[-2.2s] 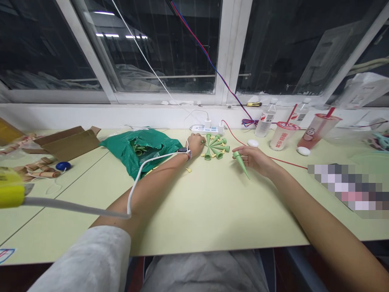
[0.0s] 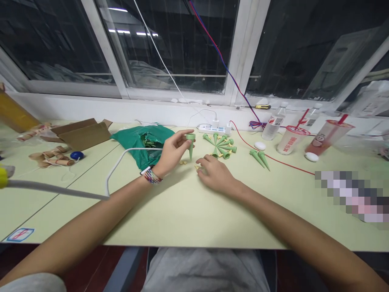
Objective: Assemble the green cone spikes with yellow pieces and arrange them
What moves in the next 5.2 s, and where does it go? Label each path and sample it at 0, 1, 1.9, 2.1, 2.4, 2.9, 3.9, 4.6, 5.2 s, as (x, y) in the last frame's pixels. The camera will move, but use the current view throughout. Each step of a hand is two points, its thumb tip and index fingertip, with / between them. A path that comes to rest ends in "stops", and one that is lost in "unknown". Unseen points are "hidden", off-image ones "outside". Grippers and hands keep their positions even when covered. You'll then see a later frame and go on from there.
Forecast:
green cone spike: (191, 145) (177, 141) (209, 167) (209, 171) (209, 174) stops
yellow valve stem: hidden hidden (217, 167) (215, 167) (215, 169) (215, 169) (215, 168) (213, 169) (210, 171)
left hand: (194, 142)/(196, 134) (176, 136)/(180, 131) (206, 164)/(205, 162) (209, 166)/(208, 157) (211, 170)/(207, 167) (210, 169)/(207, 164) (209, 171)/(207, 167) stops
right hand: (201, 168)/(199, 164) (165, 178)/(163, 178) (219, 168)/(217, 161) (219, 169)/(215, 160) (220, 170)/(214, 162) (215, 168)/(218, 160) (214, 171)/(217, 170) (212, 172)/(216, 171) (211, 173)/(213, 172)

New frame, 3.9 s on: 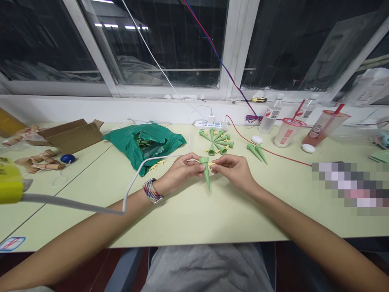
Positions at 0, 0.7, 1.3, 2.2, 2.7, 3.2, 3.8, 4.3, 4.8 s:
green cone spike: (206, 170) (205, 171) (204, 172) (185, 150) (192, 160) (193, 162) (195, 167) stops
yellow valve stem: (211, 165) (210, 165) (207, 167) (190, 145) (197, 156) (198, 160) stops
small yellow nut: hidden hidden hidden (194, 166) (208, 161) (208, 161) (202, 163) (206, 162) (205, 161)
left hand: (205, 168)/(204, 163) (206, 168)/(203, 164) (204, 170)/(202, 166) (187, 146)/(184, 143) (196, 156)/(193, 150) (198, 158)/(195, 153) (202, 163)/(198, 159) (203, 166)/(199, 156) (203, 163)/(197, 152)
right hand: (211, 168)/(214, 166) (209, 168)/(213, 168) (208, 170)/(210, 169) (197, 169)/(192, 166) (209, 162)/(207, 160) (210, 161)/(207, 161) (208, 165)/(202, 166) (207, 159)/(206, 160) (209, 161)/(208, 158)

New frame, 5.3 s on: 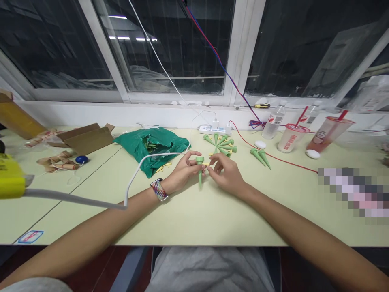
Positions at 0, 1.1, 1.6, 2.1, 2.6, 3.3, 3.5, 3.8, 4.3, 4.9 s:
left hand: (207, 167)/(202, 156) (210, 169)/(205, 160) (211, 170)/(208, 162) (209, 171)/(209, 172) (210, 172)/(212, 166) (210, 169)/(201, 174) (211, 168)/(201, 172) (210, 170)/(207, 172) (211, 169)/(201, 173) (207, 169)/(204, 172)
right hand: (209, 168)/(210, 165) (210, 162)/(215, 175) (209, 164)/(211, 174) (210, 167)/(214, 175) (210, 165)/(209, 176) (209, 168)/(213, 175) (209, 168)/(214, 176) (210, 163)/(217, 173) (209, 168)/(215, 175) (207, 163)/(213, 173)

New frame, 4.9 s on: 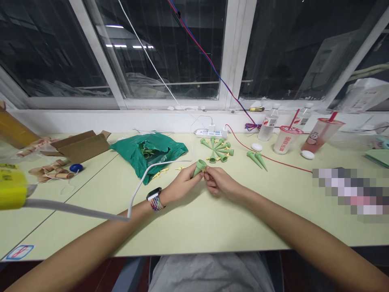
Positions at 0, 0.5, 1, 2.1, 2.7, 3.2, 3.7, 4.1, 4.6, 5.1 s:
green cone spike: (199, 167) (201, 166) (200, 166) (199, 165) (200, 172) (201, 172) (202, 166) (203, 164) (205, 156) (198, 157)
left hand: (205, 173)/(202, 176) (209, 172)/(199, 176) (210, 172)/(202, 175) (206, 172)/(198, 175) (204, 169)/(203, 183) (206, 168)/(202, 184) (202, 168)/(198, 178) (202, 168)/(202, 167) (193, 160)/(195, 145) (196, 165)/(199, 160)
right hand: (205, 167)/(211, 177) (207, 170)/(213, 179) (206, 168)/(213, 178) (205, 166)/(214, 176) (206, 168)/(212, 181) (206, 167)/(212, 179) (209, 164)/(206, 163) (209, 160)/(215, 162) (209, 157)/(207, 155) (200, 161)/(198, 159)

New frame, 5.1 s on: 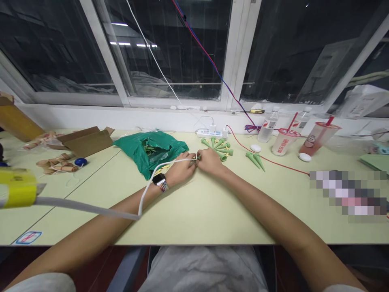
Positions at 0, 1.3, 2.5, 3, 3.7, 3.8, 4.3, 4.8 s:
green cone spike: (199, 157) (207, 153) stops
green cone spike: (252, 158) (252, 156) (250, 151) (210, 166) (167, 147) (168, 148) (174, 149) (194, 164)
yellow valve stem: hidden hidden hidden hidden hidden hidden (183, 169) (205, 162)
left hand: (196, 164)/(199, 160) (203, 155)/(205, 152) (200, 168)/(203, 154) (216, 170)/(220, 158) (171, 141)/(173, 135) (171, 142)/(173, 138) (175, 144)/(175, 138) (202, 169)/(194, 166)
right hand: (200, 160)/(198, 158) (256, 152)/(254, 155) (246, 153)/(247, 152) (209, 163)/(217, 164) (169, 171)/(168, 171) (167, 169)/(167, 170) (183, 170)/(180, 170) (203, 164)/(206, 162)

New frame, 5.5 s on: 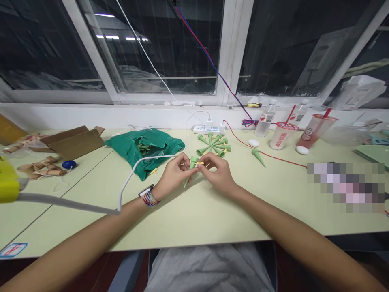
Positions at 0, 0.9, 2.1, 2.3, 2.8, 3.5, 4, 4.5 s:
green cone spike: (191, 168) (191, 170) (197, 166) (198, 167) (200, 169) (197, 171) (198, 170) (184, 157)
yellow valve stem: (199, 164) (196, 166) (200, 160) (201, 161) (202, 163) (200, 166) (201, 165) (189, 153)
left hand: (201, 168)/(188, 167) (201, 170)/(197, 160) (195, 165)/(199, 155) (196, 167)/(199, 157) (200, 169)/(198, 158) (197, 169)/(200, 159) (199, 169)/(200, 159) (187, 155)/(185, 142)

